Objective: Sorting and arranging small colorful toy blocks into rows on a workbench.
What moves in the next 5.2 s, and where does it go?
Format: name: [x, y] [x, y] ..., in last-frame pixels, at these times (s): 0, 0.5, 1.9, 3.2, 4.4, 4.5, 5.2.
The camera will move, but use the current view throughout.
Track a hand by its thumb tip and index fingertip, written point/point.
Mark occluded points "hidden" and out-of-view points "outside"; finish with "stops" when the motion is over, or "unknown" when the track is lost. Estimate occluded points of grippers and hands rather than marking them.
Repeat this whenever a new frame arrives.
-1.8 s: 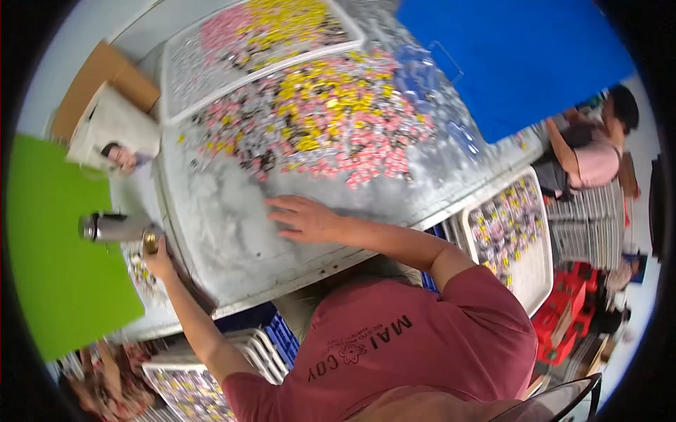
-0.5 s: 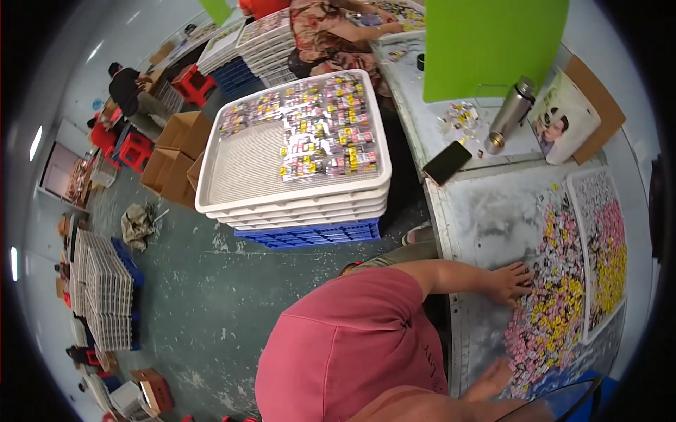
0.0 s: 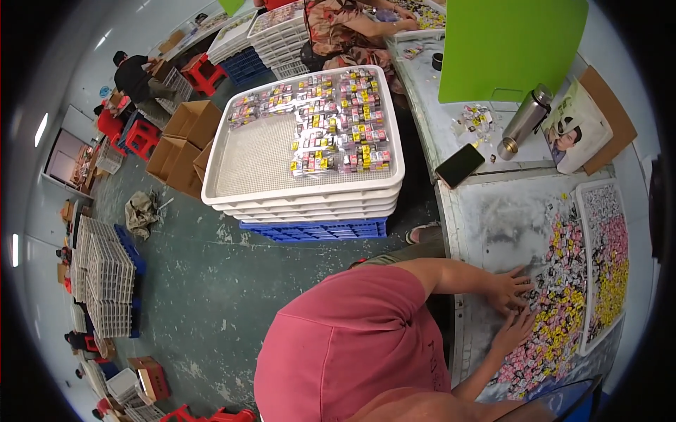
left hand: [507, 319]/[527, 306] [487, 298]/[510, 294] [502, 291]/[509, 287] [473, 314]/[482, 313] [480, 306]/[491, 299] [499, 291]/[510, 279] [510, 293]/[520, 287]
right hand: [512, 312]/[526, 307] [502, 335]/[517, 326] [496, 333]/[508, 328] [512, 310]/[518, 303] [481, 325]/[490, 319] [492, 320]/[503, 314] [499, 307]/[506, 307]

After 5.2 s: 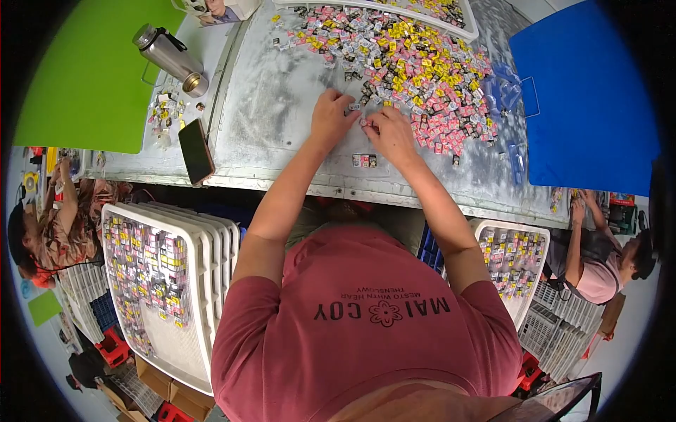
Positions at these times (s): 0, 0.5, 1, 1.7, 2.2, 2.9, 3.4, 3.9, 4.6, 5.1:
row of yellow, black, pink and gray blocks: hidden [346, 112] [352, 113] [341, 126] [346, 124] [353, 121] [356, 124] [359, 123] [362, 128] [362, 129]
left hand: [355, 112]/[351, 98] [344, 117]/[345, 101] [354, 118]/[349, 103] [343, 133]/[340, 118] [349, 131]/[348, 118] [348, 125]/[346, 111] [343, 132]/[346, 114] [344, 132]/[346, 115] [346, 133]/[351, 119] [345, 137]/[350, 119]
right hand: [365, 130]/[369, 122] [365, 111]/[365, 103] [367, 116]/[363, 110] [353, 130]/[350, 118] [384, 112]/[383, 100] [367, 126]/[362, 111] [386, 140]/[384, 123] [382, 133]/[374, 115] [373, 137]/[371, 122] [376, 139]/[373, 121]

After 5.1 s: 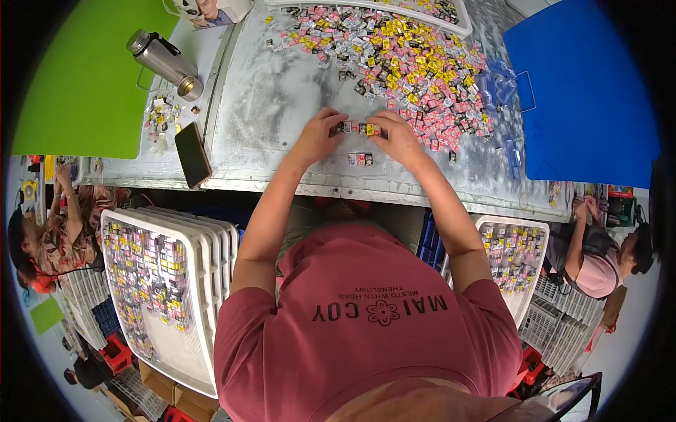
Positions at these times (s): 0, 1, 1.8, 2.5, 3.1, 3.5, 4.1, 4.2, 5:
row of yellow, black, pink and gray blocks: [358, 128] [358, 127] [348, 128] [351, 127] [348, 132] [361, 174] [359, 169] stops
left hand: [341, 136]/[346, 118] [337, 135]/[342, 116] [320, 135]/[323, 116] [327, 132]/[328, 118] [338, 138]/[338, 124] [351, 180]/[352, 165] [347, 174]/[344, 161] [347, 174]/[343, 161] [337, 185]/[343, 170]
right hand: [373, 137]/[369, 120] [389, 85]/[394, 79] [367, 132]/[364, 108] [373, 135]/[364, 117] [362, 137]/[356, 123] [376, 177]/[370, 163] [378, 173]/[372, 160] [378, 173]/[372, 160] [381, 176]/[382, 172]

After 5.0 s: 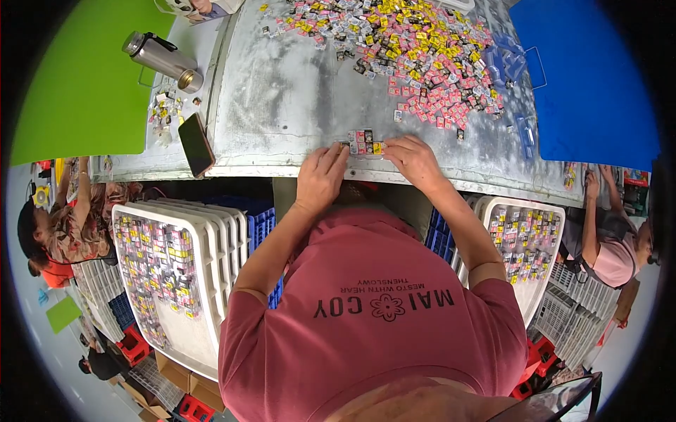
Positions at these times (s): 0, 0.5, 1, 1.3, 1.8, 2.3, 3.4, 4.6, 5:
clear plastic pack for toy blocks: [361, 142] [362, 143] [366, 146] [367, 145] [330, 117] hidden [261, 92] stops
row of yellow, black, pink and gray blocks: [363, 149] [364, 149] [369, 151] [370, 149] [333, 119] hidden [263, 94] stops
clear plastic pack for toy blocks: hidden hidden hidden hidden [527, 138] [442, 141] hidden hidden hidden
left hand: [341, 167]/[346, 151] [353, 178]/[351, 148] [356, 182]/[358, 145] [352, 161]/[357, 130] [324, 128]/[323, 102] [291, 71]/[277, 46] [337, 121]/[344, 104] [347, 126]/[354, 104] [354, 122]/[353, 103]
right hand: [386, 157]/[387, 152] [387, 161]/[384, 152] [381, 173]/[381, 148] [496, 134]/[504, 132] [523, 146]/[526, 148] [439, 162]/[442, 163] [389, 136]/[387, 116] [362, 125]/[362, 108] [366, 121]/[366, 106]

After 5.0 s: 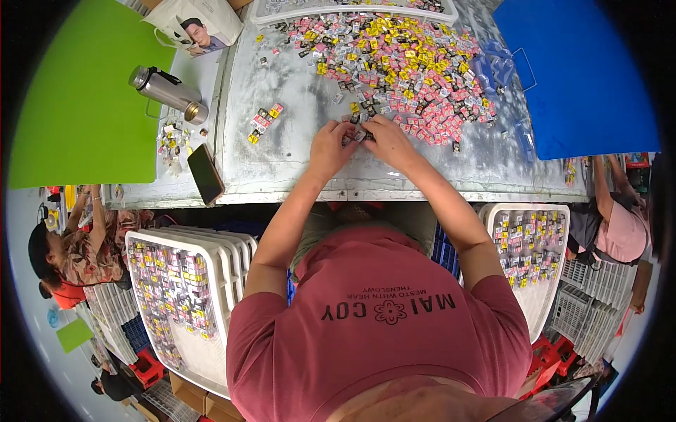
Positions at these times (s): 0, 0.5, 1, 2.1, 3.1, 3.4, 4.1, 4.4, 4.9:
row of black, pink, yellow and gray blocks: hidden hidden hidden hidden [346, 128] [348, 132] [355, 133] stops
left hand: [354, 144]/[352, 126] [354, 147]/[356, 128] [345, 157]/[348, 141] [337, 158]/[342, 144] [345, 131]/[343, 118] [344, 137]/[343, 122] [348, 140]/[351, 125] stops
right hand: [365, 143]/[364, 128] [364, 142]/[363, 130] [377, 160]/[374, 146] [356, 124]/[352, 113] [359, 130]/[352, 120] [365, 112]/[361, 102] [368, 137]/[371, 128] [374, 135]/[376, 125] [378, 138]/[378, 126]

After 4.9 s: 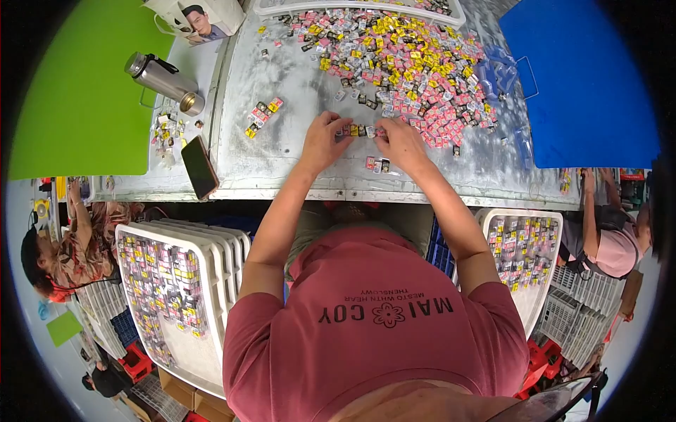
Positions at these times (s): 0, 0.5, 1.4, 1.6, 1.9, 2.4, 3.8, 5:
row of black, pink, yellow and gray blocks: [359, 131] [361, 131] [359, 131] [357, 132] [362, 131] [359, 130] [372, 174] [384, 178]
left hand: [348, 139]/[350, 121] [347, 139]/[350, 123] [345, 138]/[347, 121] [343, 139]/[344, 122] [343, 138]/[346, 123] [345, 137]/[348, 122] [357, 176]/[358, 166] [375, 201]/[383, 174]
right hand: [378, 137]/[378, 126] [381, 142]/[379, 125] [397, 128]/[398, 114] [394, 129]/[396, 117] [386, 142]/[382, 127] [382, 138]/[375, 123] [393, 183]/[393, 177] [392, 187]/[393, 173]

